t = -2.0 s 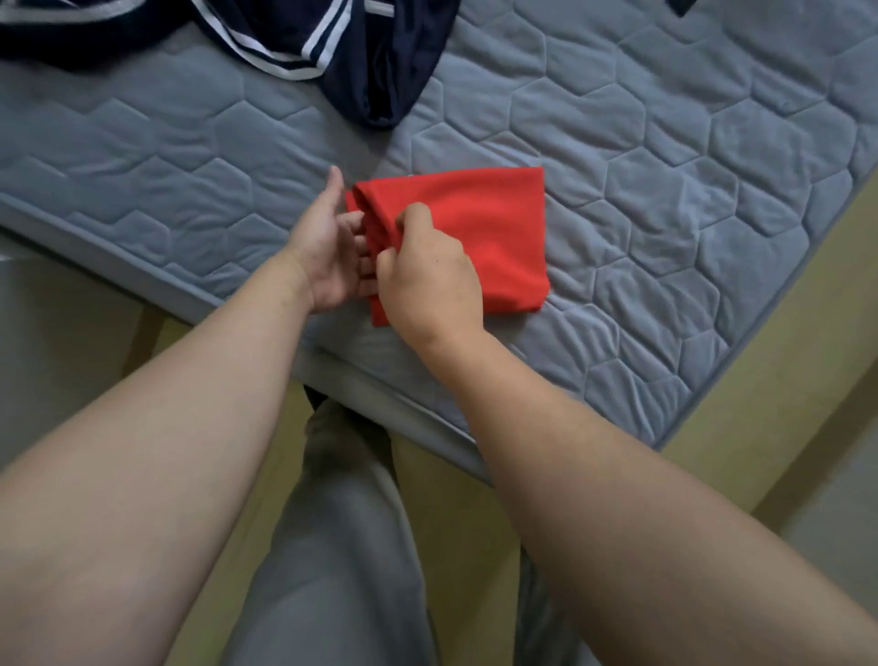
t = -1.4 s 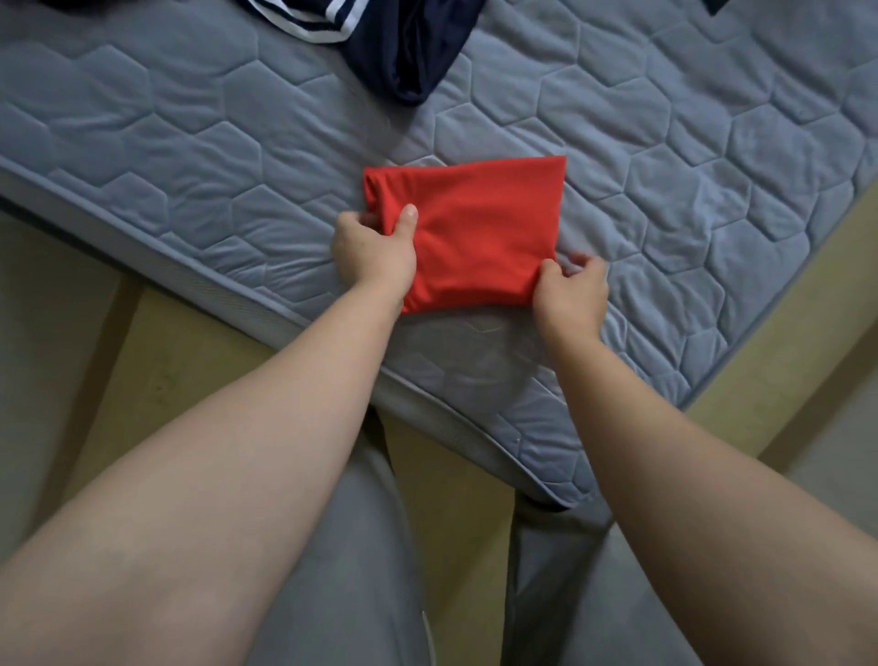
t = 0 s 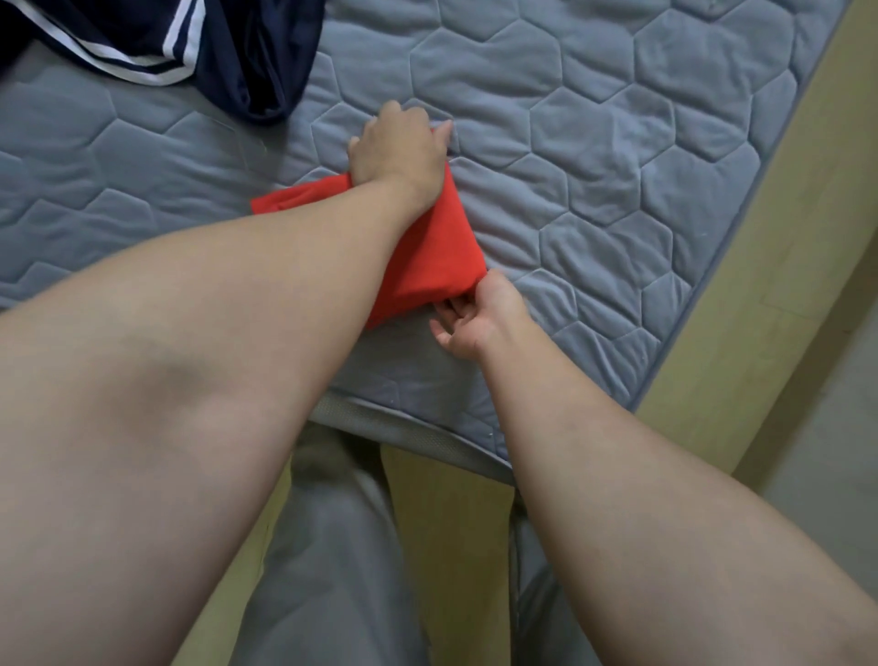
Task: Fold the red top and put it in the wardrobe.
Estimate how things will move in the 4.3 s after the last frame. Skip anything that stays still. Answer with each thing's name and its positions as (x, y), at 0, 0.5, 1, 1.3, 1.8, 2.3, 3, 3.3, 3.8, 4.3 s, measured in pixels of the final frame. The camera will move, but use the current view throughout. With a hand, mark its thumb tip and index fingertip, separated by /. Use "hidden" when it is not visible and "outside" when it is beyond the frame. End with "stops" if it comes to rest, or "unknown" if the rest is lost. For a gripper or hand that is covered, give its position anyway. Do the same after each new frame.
red top: (418, 247) (384, 246) (381, 266) (346, 401) hidden hidden hidden hidden hidden hidden
left hand: (440, 120)/(411, 130) (413, 148)/(364, 163) (341, 226)/(299, 277) (298, 370)/(281, 370) unknown
right hand: (482, 268)/(447, 263) (492, 262)/(444, 279) (382, 278)/(362, 316) (352, 393)/(376, 425) unknown

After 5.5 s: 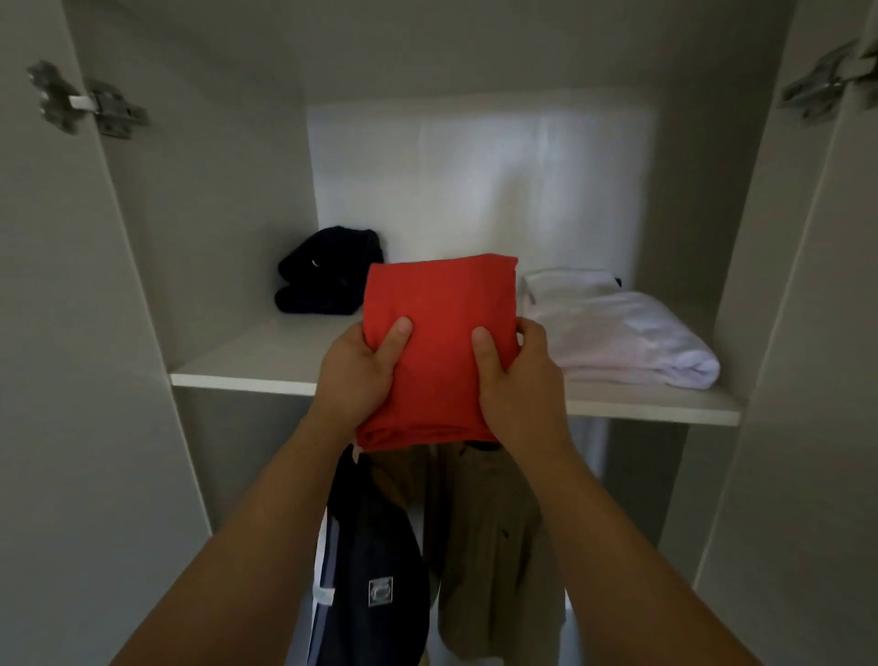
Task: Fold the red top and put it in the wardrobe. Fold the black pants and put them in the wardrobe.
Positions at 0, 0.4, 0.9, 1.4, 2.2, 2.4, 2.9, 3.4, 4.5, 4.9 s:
red top: (439, 350) (438, 323) (436, 312) (443, 304) (413, 312) hidden hidden hidden hidden hidden
left hand: (401, 321)/(394, 330) (416, 293)/(384, 289) (442, 338)/(442, 320) (440, 333)/(437, 307) (619, 382)/(581, 418) outside/(802, 610) unknown
right hand: (479, 326)/(503, 318) (472, 320)/(475, 291) (460, 329)/(458, 329) (466, 332)/(468, 331) (668, 394)/(699, 392) outside unknown

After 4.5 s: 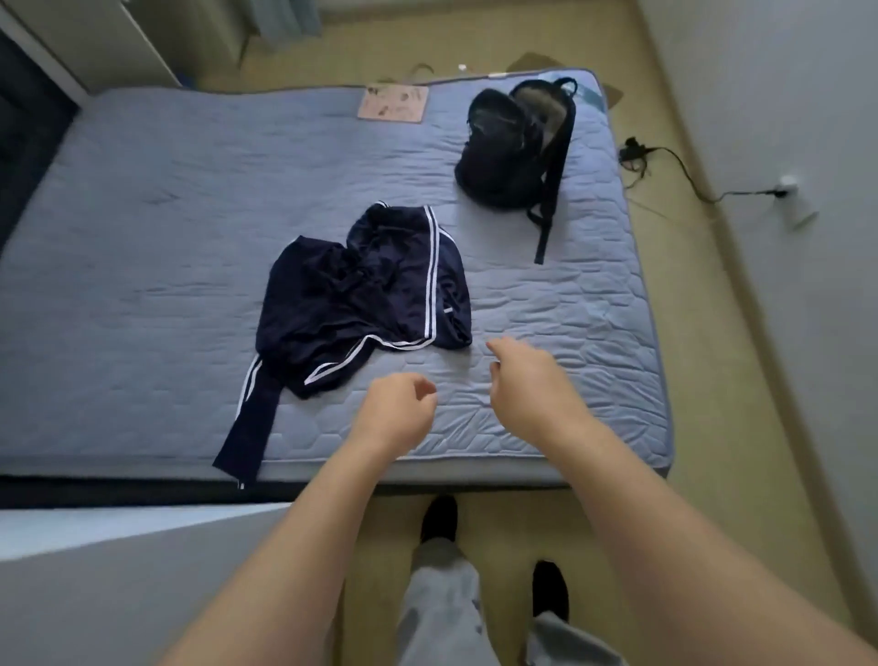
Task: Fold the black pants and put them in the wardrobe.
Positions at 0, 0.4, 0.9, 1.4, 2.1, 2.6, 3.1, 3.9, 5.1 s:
black pants with white stripes: (409, 282) (409, 282) (419, 269) (477, 288) (489, 417) (540, 301) (605, 241) (637, 135) (678, 125)
left hand: (430, 393)/(432, 390) (454, 356)/(457, 344) (450, 350)/(447, 339) (493, 309)/(500, 306) (535, 430)/(550, 399) (360, 165)/(514, 323) outside outside outside
right hand: (502, 370)/(491, 352) (484, 350)/(486, 335) (493, 369)/(494, 369) (535, 330)/(513, 357) (564, 394)/(552, 373) (845, 37)/outside outside/(696, 43) (722, 21)/(736, 49) outside

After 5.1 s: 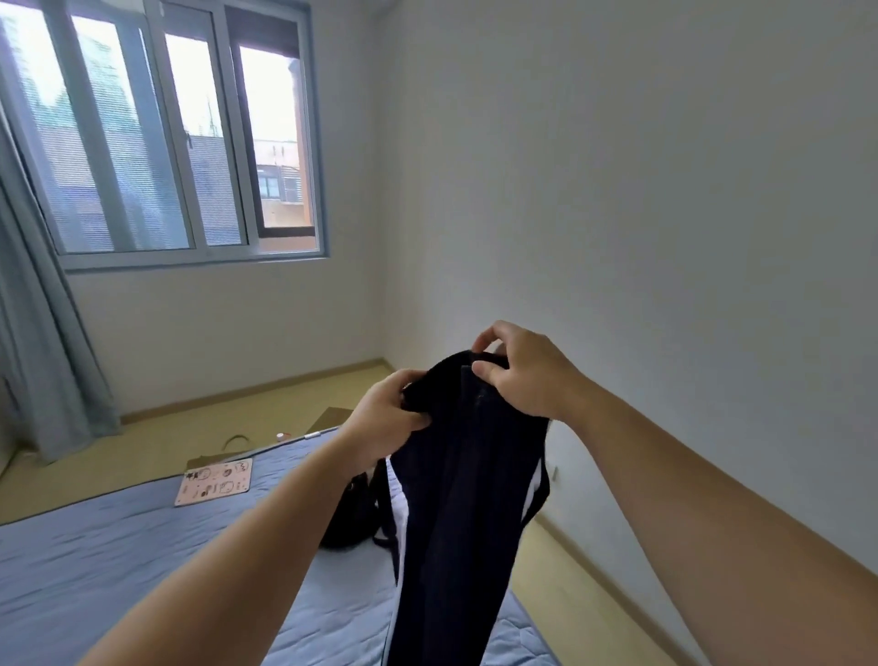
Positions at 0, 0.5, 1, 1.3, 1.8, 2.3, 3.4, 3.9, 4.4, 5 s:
black pants with white stripes: (460, 501) (446, 461) (460, 472) (470, 471) (487, 486) (489, 472) (440, 425) (467, 483) outside outside
left hand: (425, 426)/(432, 381) (451, 317)/(461, 318) (439, 329)/(447, 333) (439, 342)/(445, 357) (467, 349)/(458, 351) (466, 363)/(462, 357) (419, 315)/(414, 304) (438, 477)/(430, 451) outside outside
right hand: (473, 362)/(472, 347) (497, 393)/(481, 370) (442, 324)/(480, 349) (448, 326)/(488, 346) (494, 366)/(526, 361) (501, 356)/(507, 329) (451, 315)/(454, 306) (488, 468)/(484, 449) outside outside

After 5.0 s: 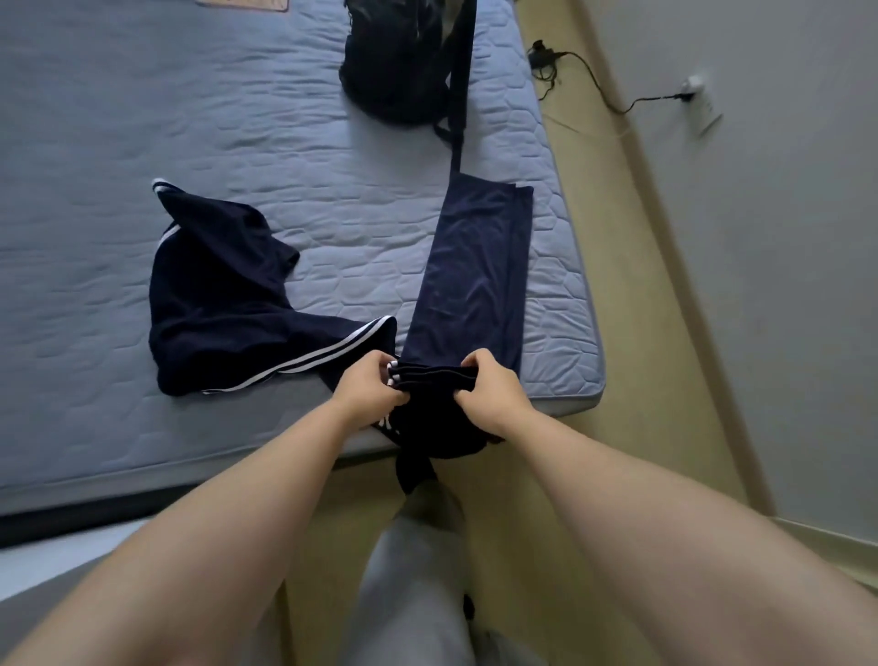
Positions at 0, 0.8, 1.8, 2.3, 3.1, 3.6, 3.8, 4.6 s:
black pants with white stripes: (464, 323) (482, 255) (495, 256) (491, 260) (509, 237) (505, 240) (497, 256) (475, 288)
left hand: (404, 400)/(400, 374) (475, 196)/(466, 190) (489, 181)/(478, 179) (487, 204)/(488, 184) (498, 193)/(492, 174) (489, 221)/(481, 222) (449, 222)/(461, 223) (441, 317)/(420, 329)
right hand: (458, 389)/(462, 368) (503, 206)/(516, 194) (512, 193)/(519, 194) (510, 202)/(511, 191) (509, 180)/(517, 175) (501, 186)/(510, 175) (494, 223)/(492, 209) (471, 350)/(452, 320)

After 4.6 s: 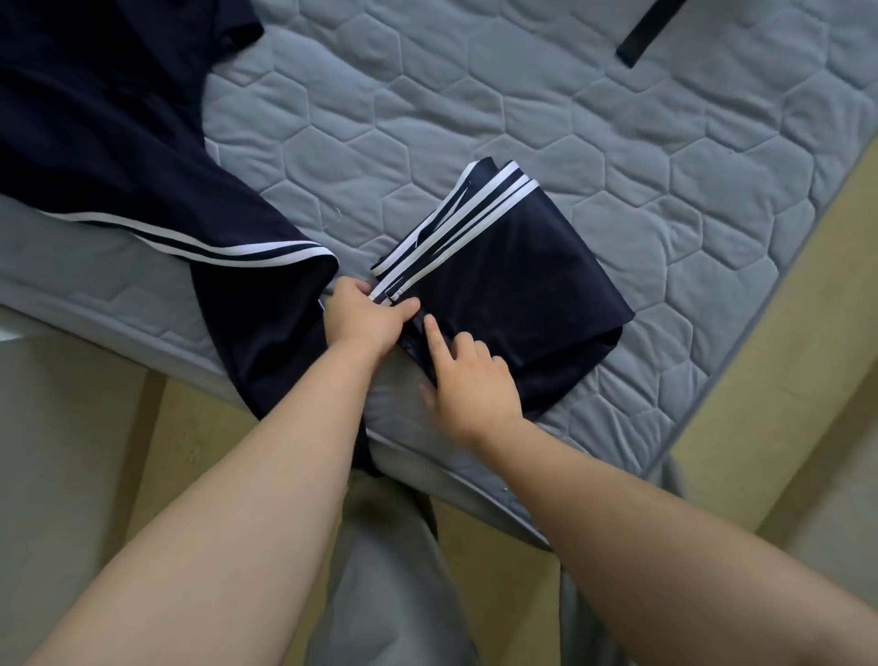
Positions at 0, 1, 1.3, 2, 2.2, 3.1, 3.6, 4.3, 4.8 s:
black pants with white stripes: (510, 288) (522, 296) (525, 297) (521, 295) (516, 296) (576, 311) hidden hidden hidden
left hand: (419, 300)/(379, 296) (405, 236)/(404, 277) (445, 303)/(421, 279) (422, 266)/(403, 266) (451, 304)/(404, 263) (516, 277)/(499, 288) unknown
right hand: (429, 382)/(436, 316) (464, 341)/(432, 375) (467, 348)/(424, 379) (465, 348)/(429, 380) (461, 343)/(426, 372) (584, 308)/(593, 329) unknown

